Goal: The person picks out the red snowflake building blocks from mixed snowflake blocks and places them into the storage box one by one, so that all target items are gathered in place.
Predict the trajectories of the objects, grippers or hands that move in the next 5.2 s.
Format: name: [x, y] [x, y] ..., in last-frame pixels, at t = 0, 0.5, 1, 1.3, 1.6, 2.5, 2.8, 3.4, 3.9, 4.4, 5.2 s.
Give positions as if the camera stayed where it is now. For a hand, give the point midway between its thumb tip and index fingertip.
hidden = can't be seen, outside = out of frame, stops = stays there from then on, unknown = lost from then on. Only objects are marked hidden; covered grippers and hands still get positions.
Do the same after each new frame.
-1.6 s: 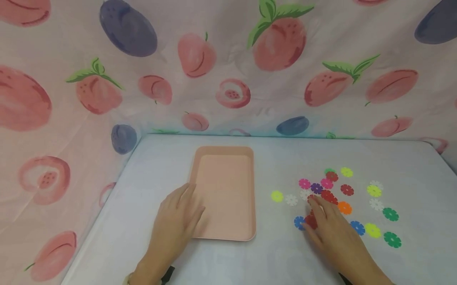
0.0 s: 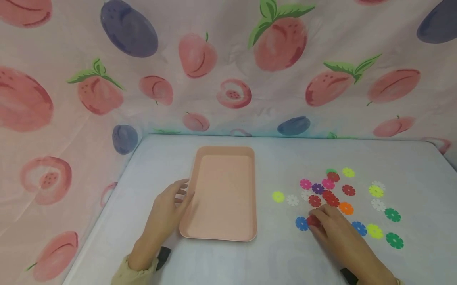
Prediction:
red snowflake block: [313, 221] [314, 221] [314, 221] [314, 220] [315, 219] [310, 215] [305, 212] [292, 202] [276, 196] [265, 191] [252, 183]
right hand: [309, 227] [309, 227] [310, 227] [310, 226] [310, 225] [304, 220] [300, 216] [288, 205] [273, 199] [262, 194] [250, 187]

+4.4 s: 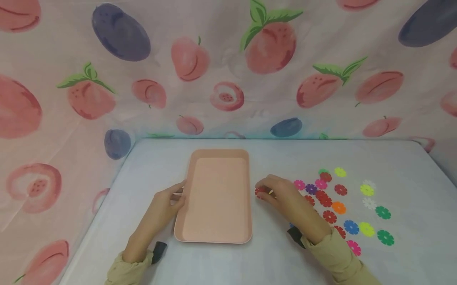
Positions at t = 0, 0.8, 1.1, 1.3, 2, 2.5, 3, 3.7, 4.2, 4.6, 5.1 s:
red snowflake block: [260, 192] [247, 185] [241, 183] [237, 182] [232, 181] [230, 180] [229, 180] [230, 183] stops
right hand: [257, 195] [244, 188] [239, 187] [235, 186] [231, 185] [230, 183] [230, 182] [230, 180] [234, 179] [237, 181] [244, 183]

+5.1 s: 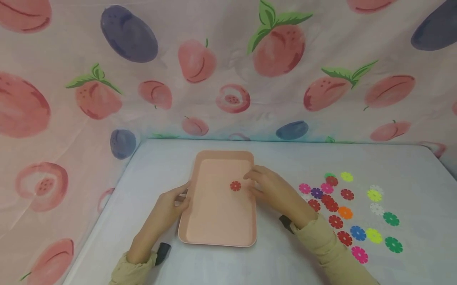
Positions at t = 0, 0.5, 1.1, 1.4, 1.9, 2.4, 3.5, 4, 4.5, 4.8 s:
right hand: [249, 185] [255, 187] [266, 189] [272, 191] [286, 192] [295, 195] [315, 201] [321, 206] [324, 207] [325, 207]

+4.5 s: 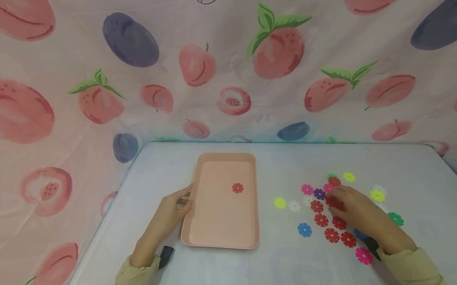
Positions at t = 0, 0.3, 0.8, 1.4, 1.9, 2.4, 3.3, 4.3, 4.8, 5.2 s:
red snowflake block: [336, 204] [337, 203] [337, 203] [336, 202] [331, 201] [322, 202] [299, 199] [274, 199] [264, 200] [256, 201]
right hand: [327, 208] [327, 208] [329, 209] [328, 208] [322, 206] [312, 204] [293, 203] [268, 203] [258, 203] [251, 204]

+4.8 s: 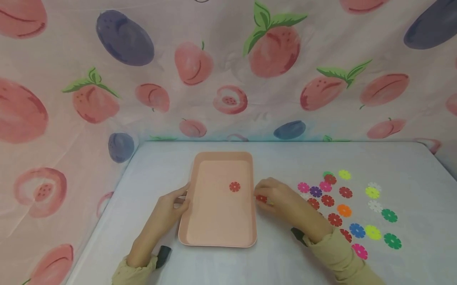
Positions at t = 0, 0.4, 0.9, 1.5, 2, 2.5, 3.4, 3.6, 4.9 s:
red snowflake block: [261, 199] [253, 199] [245, 200] [240, 201] [237, 199] [232, 199] stops
right hand: [255, 202] [248, 202] [240, 202] [235, 203] [232, 202] [231, 202] [231, 203] [232, 203] [258, 193]

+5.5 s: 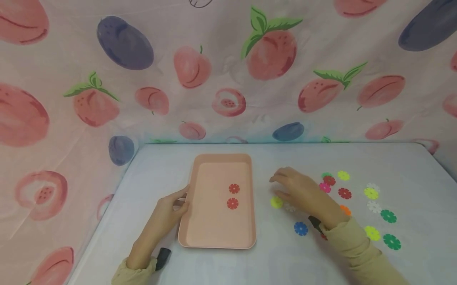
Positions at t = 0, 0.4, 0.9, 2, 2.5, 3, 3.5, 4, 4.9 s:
red snowflake block: [329, 180] [329, 180] [329, 180] [329, 180] [330, 176] [334, 174] [337, 174] [339, 174] [323, 173]
right hand: [274, 189] [286, 186] [300, 184] [319, 181] [322, 180] [324, 180] [326, 180] [326, 181] [311, 178]

